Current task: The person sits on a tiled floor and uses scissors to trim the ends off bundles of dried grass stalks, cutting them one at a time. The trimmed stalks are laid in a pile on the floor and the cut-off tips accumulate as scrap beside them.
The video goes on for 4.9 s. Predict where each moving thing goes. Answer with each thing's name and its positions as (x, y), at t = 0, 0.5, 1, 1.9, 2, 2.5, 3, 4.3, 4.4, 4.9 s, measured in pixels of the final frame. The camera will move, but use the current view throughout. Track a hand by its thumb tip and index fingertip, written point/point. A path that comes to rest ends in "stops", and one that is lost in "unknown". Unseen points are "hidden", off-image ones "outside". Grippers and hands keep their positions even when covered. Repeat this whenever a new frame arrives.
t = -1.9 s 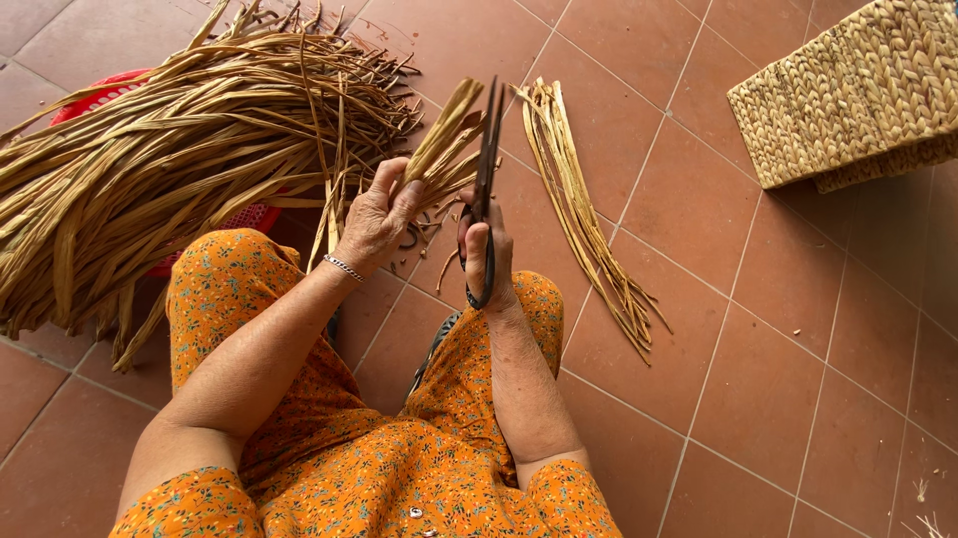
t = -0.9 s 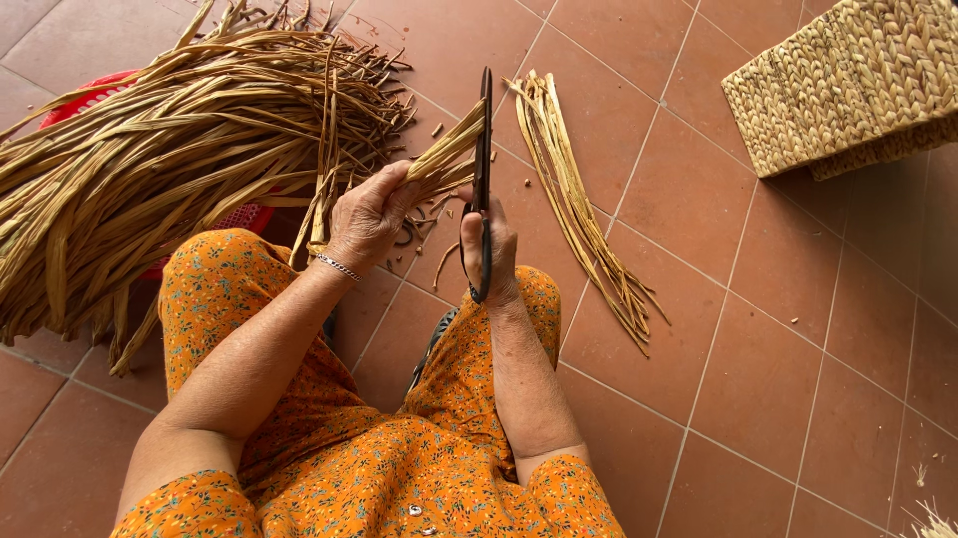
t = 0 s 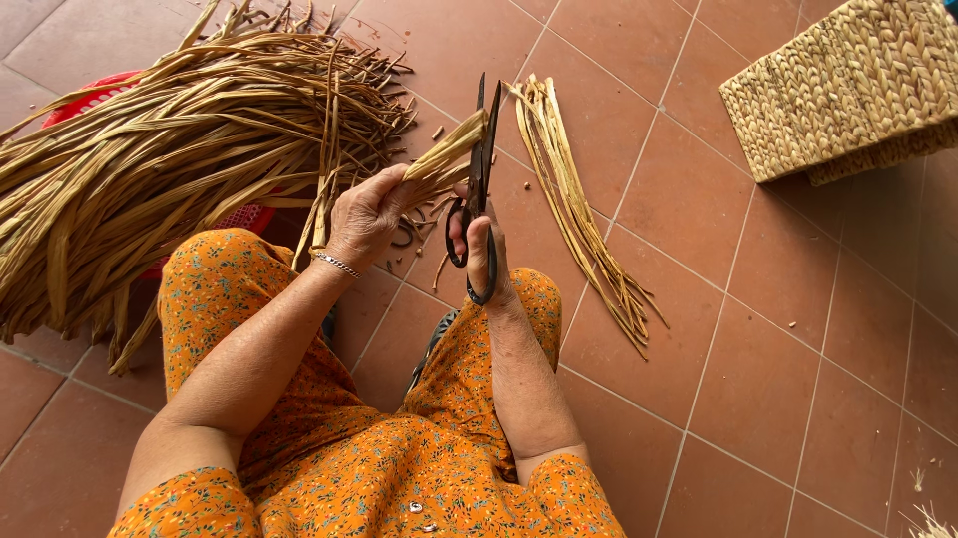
large black scissors: (477, 191) (481, 196) (483, 193) (501, 197) (499, 194) (553, 185) (579, 263) (530, 261) (518, 267) (407, 221)
bundle of thin dried stalks: (422, 175) (425, 182) (427, 185) (432, 188) (438, 191) (439, 227) (405, 275) (269, 134) (267, 134) (272, 161)
left hand: (412, 184)/(412, 168) (415, 193)/(414, 178) (416, 199)/(415, 184) (410, 192)/(416, 177) (423, 202)/(425, 193) (443, 267)/(443, 266) (360, 186)/(361, 190) (262, 34)/(270, 40) (266, 42)/(266, 38) (300, 85)/(306, 82)
right hand: (488, 219)/(457, 190) (482, 217)/(465, 202) (485, 218)/(465, 197) (464, 209)/(475, 201) (456, 210)/(471, 200) (494, 194)/(504, 187) (546, 290)/(553, 275) (494, 296)/(531, 266) (491, 294)/(520, 268) (423, 251)/(407, 219)

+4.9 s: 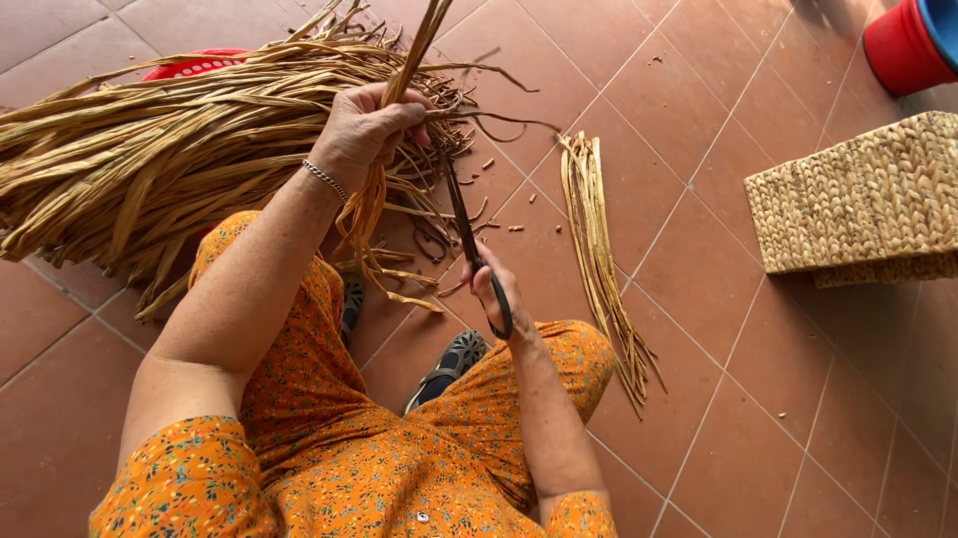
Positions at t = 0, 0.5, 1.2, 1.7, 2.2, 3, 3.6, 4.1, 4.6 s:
large black scissors: (469, 242) (474, 233) (482, 243) (472, 242) (515, 237) (524, 241) (508, 242) (518, 243) (539, 249)
bundle of thin dried stalks: (374, 164) (369, 181) (373, 178) (377, 185) (379, 178) (380, 187) (374, 189) (382, 200) (389, 194)
left hand: (418, 107)/(423, 105) (425, 145)/(425, 147) (419, 126)/(425, 138) (414, 142)/(432, 156) (410, 150)/(429, 160) (421, 177)/(426, 186) (420, 185)/(424, 186) (427, 196)/(429, 197) (419, 182)/(431, 190)
right hand: (482, 273)/(465, 241) (477, 263)/(464, 228) (488, 271)/(466, 245) (499, 258)/(454, 238) (523, 257)/(490, 236) (519, 268)/(510, 238) (508, 267)/(505, 234) (510, 264)/(498, 246) (508, 255)/(519, 245)

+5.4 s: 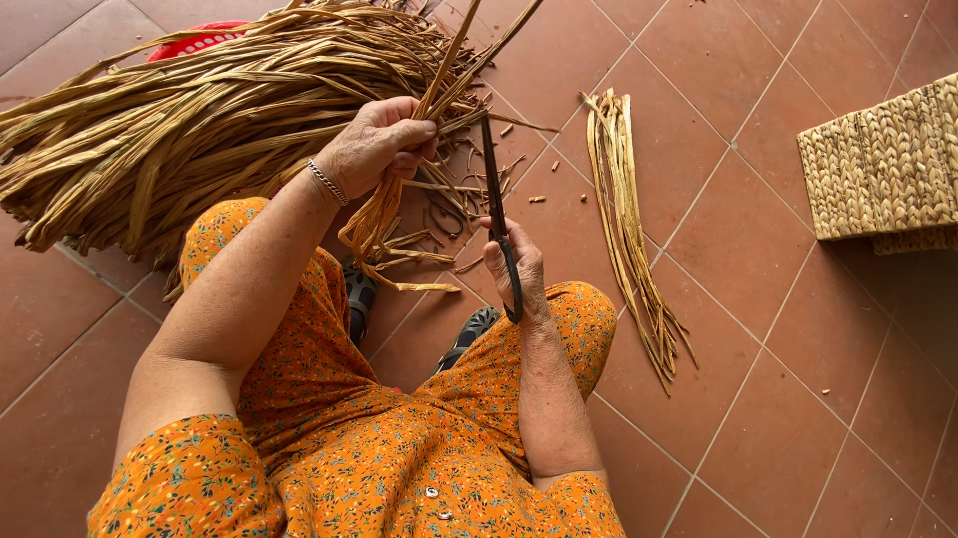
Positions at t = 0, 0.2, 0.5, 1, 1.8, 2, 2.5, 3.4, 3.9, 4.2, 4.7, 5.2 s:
large black scissors: (497, 217) (489, 223) (485, 226) (478, 229) (474, 231) (474, 227) (490, 223) (594, 231) (588, 218) (656, 219) (901, 363) (709, 353)
bundle of thin dried stalks: (397, 157) (398, 159) (395, 159) (397, 158) (406, 166) (412, 161) (424, 176) (452, 182) (538, 222) (555, 227) (670, 272) (623, 234)
left hand: (430, 125)/(432, 128) (432, 132)/(432, 130) (433, 137)/(431, 129) (436, 136)/(436, 129) (440, 136)/(438, 141) (444, 136)/(442, 142) (457, 157)/(456, 163) (478, 159)/(489, 169) (539, 229)/(565, 201) (534, 258)/(554, 217) (528, 230)/(531, 223) unknown
right hand: (486, 246)/(485, 221) (479, 251)/(478, 223) (475, 252)/(476, 225) (467, 255)/(465, 240) (464, 256)/(462, 237) (463, 255)/(460, 241) (460, 244)/(494, 208) (548, 227)/(564, 215) (544, 217)/(565, 205) (605, 212)/(633, 196) (862, 322)/(895, 319) (700, 328)/(711, 332)

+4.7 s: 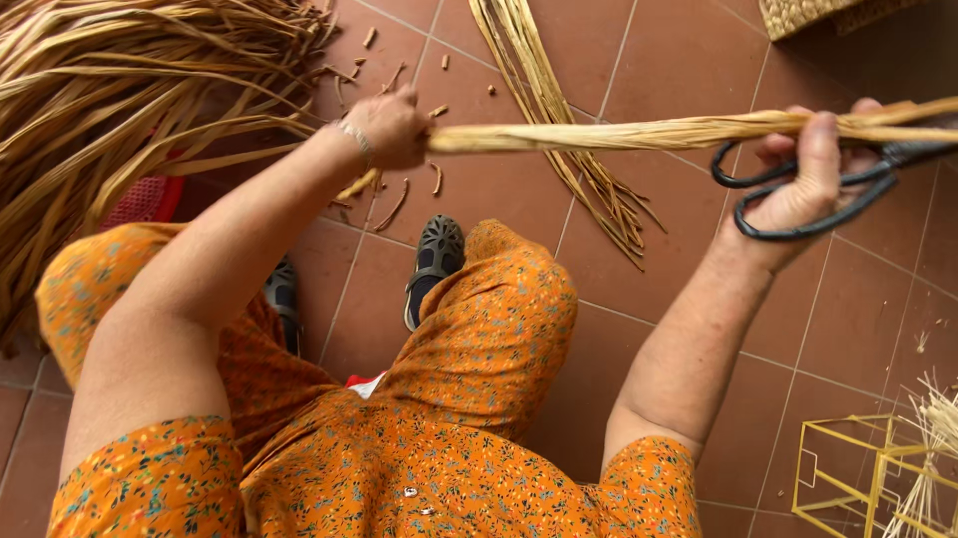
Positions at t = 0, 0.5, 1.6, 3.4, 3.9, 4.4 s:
large black scissors: (883, 157) (674, 207) (627, 264) (552, 129) (550, 112) (543, 94)
bundle of thin dried stalks: (599, 136) (549, 102) hidden hidden hidden hidden
red plastic basket: (127, 187) (127, 187) (127, 187) outside outside (20, 183)
large heap of dried stalks: (120, 97) (120, 97) (120, 97) (17, 222) (39, 196) (66, 126)
right hand: (831, 122)/(871, 102) (659, 182)/(672, 182) (619, 232)/(611, 258) (520, 141)/(529, 140) (523, 110)/(534, 109) (513, 97)/(526, 97)

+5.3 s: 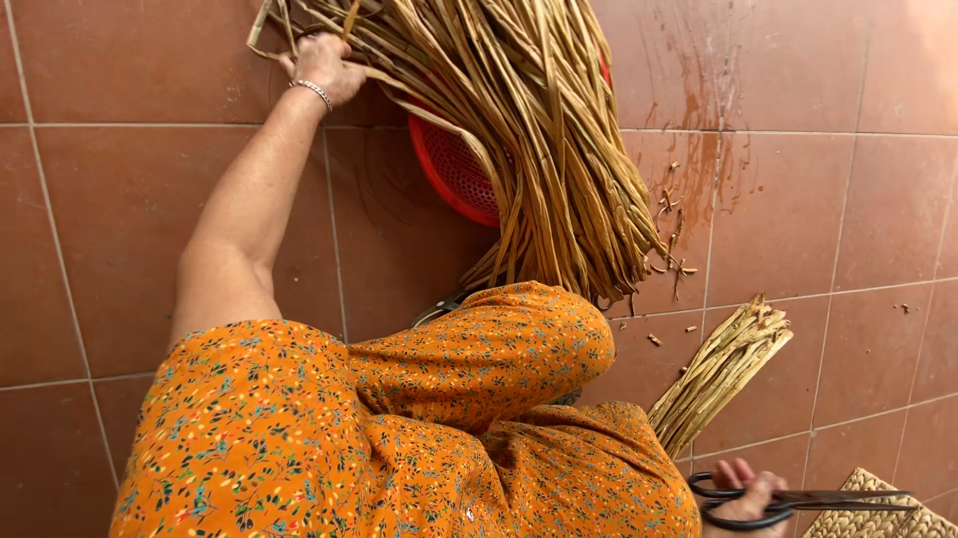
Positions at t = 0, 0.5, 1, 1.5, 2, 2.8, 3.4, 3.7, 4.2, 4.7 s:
large black scissors: (786, 501) (848, 433) (792, 469) (780, 494) (769, 511) (774, 450) (769, 422) (776, 405) (828, 472) (806, 473)
red plastic basket: (494, 134) (494, 134) (494, 134) (459, 162) (428, 151) (442, 148) stops
large heap of dried stalks: (516, 120) (516, 120) (516, 120) (524, 178) (459, 138) (601, 216) stops
bundle of thick dried stalks: hidden hidden hidden hidden hidden (497, 108) (545, 68) (724, 139) (723, 395) (726, 398)
right hand: (772, 478)/(777, 475) (825, 422)/(827, 406) (764, 454)/(762, 439) (750, 482)/(750, 467) (739, 496)/(739, 482) (741, 438)/(741, 426) (737, 408)/(743, 393) (755, 392)/(757, 371) (788, 436)/(800, 430) (770, 438)/(789, 432)

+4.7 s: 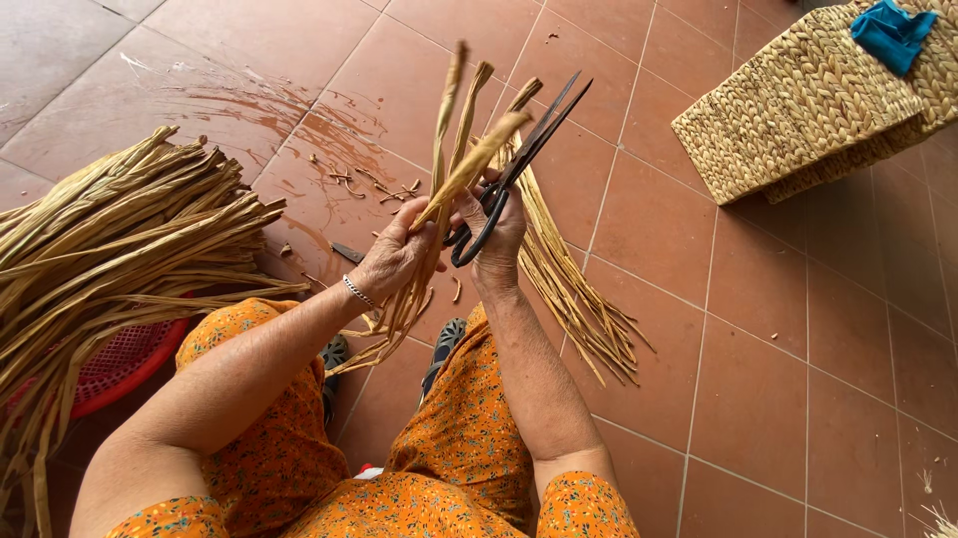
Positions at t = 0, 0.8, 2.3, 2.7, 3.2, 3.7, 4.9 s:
large black scissors: (506, 179) (502, 177) (504, 210) (519, 209) (458, 220) (454, 224) (450, 224)
bundle of thick dried stalks: (437, 209) (444, 208) (404, 217) (414, 242) (380, 211) (369, 198) (375, 208)
left hand: (431, 225)/(442, 203) (434, 245)/(450, 205) (439, 206)/(442, 198) (447, 235)/(450, 238) (410, 183)/(412, 183) (411, 181)/(391, 171) (411, 187)/(410, 189)
right hand: (462, 193)/(476, 176) (453, 206)/(466, 196) (476, 225)/(485, 208) (477, 227)/(496, 205) (463, 230)/(445, 226) (442, 245)/(448, 221) (445, 244)/(441, 234)

